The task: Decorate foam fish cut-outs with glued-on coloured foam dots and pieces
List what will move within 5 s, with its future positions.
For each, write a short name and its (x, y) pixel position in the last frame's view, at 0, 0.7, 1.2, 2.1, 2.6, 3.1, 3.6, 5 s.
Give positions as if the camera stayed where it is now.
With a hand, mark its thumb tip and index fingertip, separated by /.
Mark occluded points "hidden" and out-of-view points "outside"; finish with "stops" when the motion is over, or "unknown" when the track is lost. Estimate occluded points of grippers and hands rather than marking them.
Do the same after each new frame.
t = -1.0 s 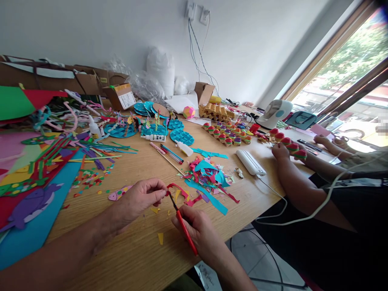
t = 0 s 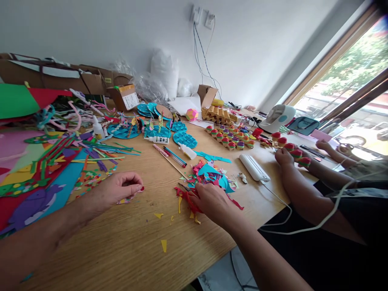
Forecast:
tiny red foam piece: (142, 188) (138, 187) (136, 187) (135, 191) hidden hidden hidden hidden
left hand: (148, 188)/(141, 192) (143, 186)/(139, 190) (139, 186)/(135, 191) (111, 204)/(121, 207) (107, 208)/(118, 203) stops
right hand: (192, 195)/(199, 199) (147, 185)/(144, 186) (143, 185)/(140, 189) (140, 188)/(138, 190) (137, 187)/(136, 189) (135, 188)/(136, 189) (135, 188)/(135, 188) (134, 188)/(133, 191)

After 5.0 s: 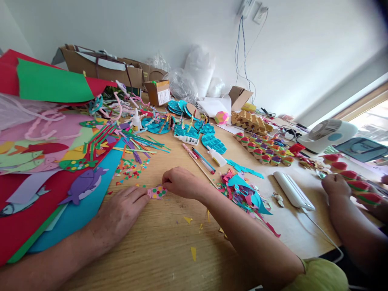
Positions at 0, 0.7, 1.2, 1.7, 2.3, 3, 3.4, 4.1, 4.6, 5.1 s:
pink foam fish with coloured dots: (158, 192) (158, 192) (157, 193) (158, 192) (158, 192) (157, 193) (157, 193) (155, 194) (155, 186) (152, 187)
left hand: (141, 200)/(150, 198) (141, 200)/(150, 197) (143, 200)/(151, 198) (141, 200)/(151, 198) (139, 190)/(143, 188) (141, 194)/(146, 193) (141, 194)/(147, 193) (140, 195)/(148, 190) (139, 188)/(145, 176) (141, 186)/(144, 184)
right hand: (166, 185)/(163, 188) (167, 183)/(164, 186) (167, 186)/(163, 188) (167, 184)/(163, 187) (175, 184)/(171, 184) (170, 187)/(170, 185) (170, 188)/(169, 186) (172, 189)/(167, 187) (164, 184)/(158, 183) (172, 183)/(167, 180)

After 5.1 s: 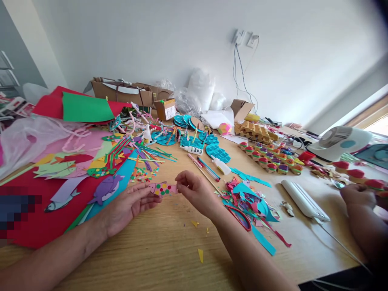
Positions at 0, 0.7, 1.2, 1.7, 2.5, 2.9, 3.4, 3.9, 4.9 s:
pink foam fish with coloured dots: (163, 189) (167, 205) (165, 206) (165, 205) (166, 205) (167, 201) (165, 193) (165, 195) (150, 176)
left hand: (154, 189)/(156, 188) (148, 202)/(157, 207) (145, 207)/(159, 213) (145, 209)/(160, 214) (149, 200)/(157, 202) (149, 198)/(160, 193) (153, 194)/(162, 185) (158, 194)/(160, 195) (146, 180)/(146, 184)
right hand: (180, 187)/(175, 184) (184, 194)/(176, 195) (178, 200)/(170, 203) (177, 200)/(170, 204) (178, 203)/(178, 201) (182, 200)/(180, 202) (178, 196)/(173, 201) (179, 196)/(175, 198) (180, 191)/(177, 193)

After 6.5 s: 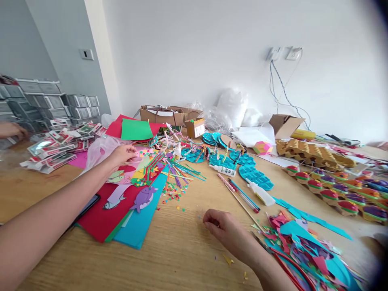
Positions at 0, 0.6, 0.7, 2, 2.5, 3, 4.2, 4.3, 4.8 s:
left hand: (142, 155)/(138, 154) (140, 153)/(139, 153) (140, 153)/(139, 153) (151, 150)/(150, 151) (243, 226)/(253, 226) (237, 236)/(242, 236) (213, 205)/(214, 200) (212, 205)/(213, 197) (218, 221)/(226, 227)
right hand: (210, 224)/(204, 228) (209, 227)/(204, 230) (209, 227)/(203, 230) (209, 227)/(204, 231) (222, 208)/(224, 220) (221, 215)/(219, 217) (210, 220)/(212, 218) (209, 224)/(209, 222) outside

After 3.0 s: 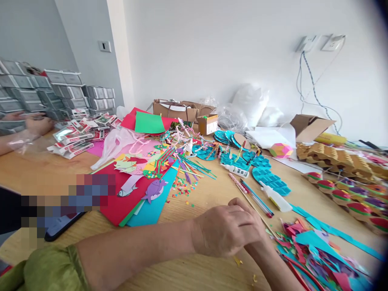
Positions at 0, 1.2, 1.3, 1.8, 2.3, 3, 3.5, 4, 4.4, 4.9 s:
left hand: (250, 238)/(256, 238) (224, 204)/(226, 199) (224, 204)/(224, 196) (228, 220)/(237, 227) (226, 234)/(240, 246) (228, 238)/(240, 248) (232, 236)/(244, 247) outside/(243, 290) (225, 252)/(232, 262) (164, 215)/(170, 217)
right hand: (232, 214)/(230, 217) (222, 218)/(224, 217) (221, 222)/(222, 220) outside (258, 286)/(252, 288) (261, 271)/(256, 276) (269, 269)/(260, 265) (284, 259)/(273, 262) (286, 270)/(275, 273) (282, 276)/(274, 283)

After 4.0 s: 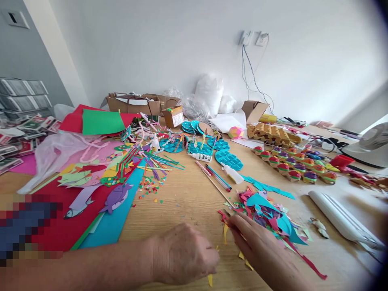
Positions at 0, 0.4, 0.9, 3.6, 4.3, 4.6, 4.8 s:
light green foam fish: hidden hidden hidden (83, 170) (174, 203) (177, 209) (178, 209)
left hand: (211, 266)/(205, 265) (189, 238)/(195, 245) (129, 223)/(137, 222) (99, 166)/(92, 168) (174, 207)/(173, 208) (173, 208)/(169, 212) (173, 210)/(169, 215)
right hand: (235, 225)/(228, 231) (238, 233)/(231, 239) (235, 239)/(230, 247) (220, 241)/(216, 248) (185, 212)/(183, 216) (189, 214)/(187, 217) (190, 210)/(189, 213)

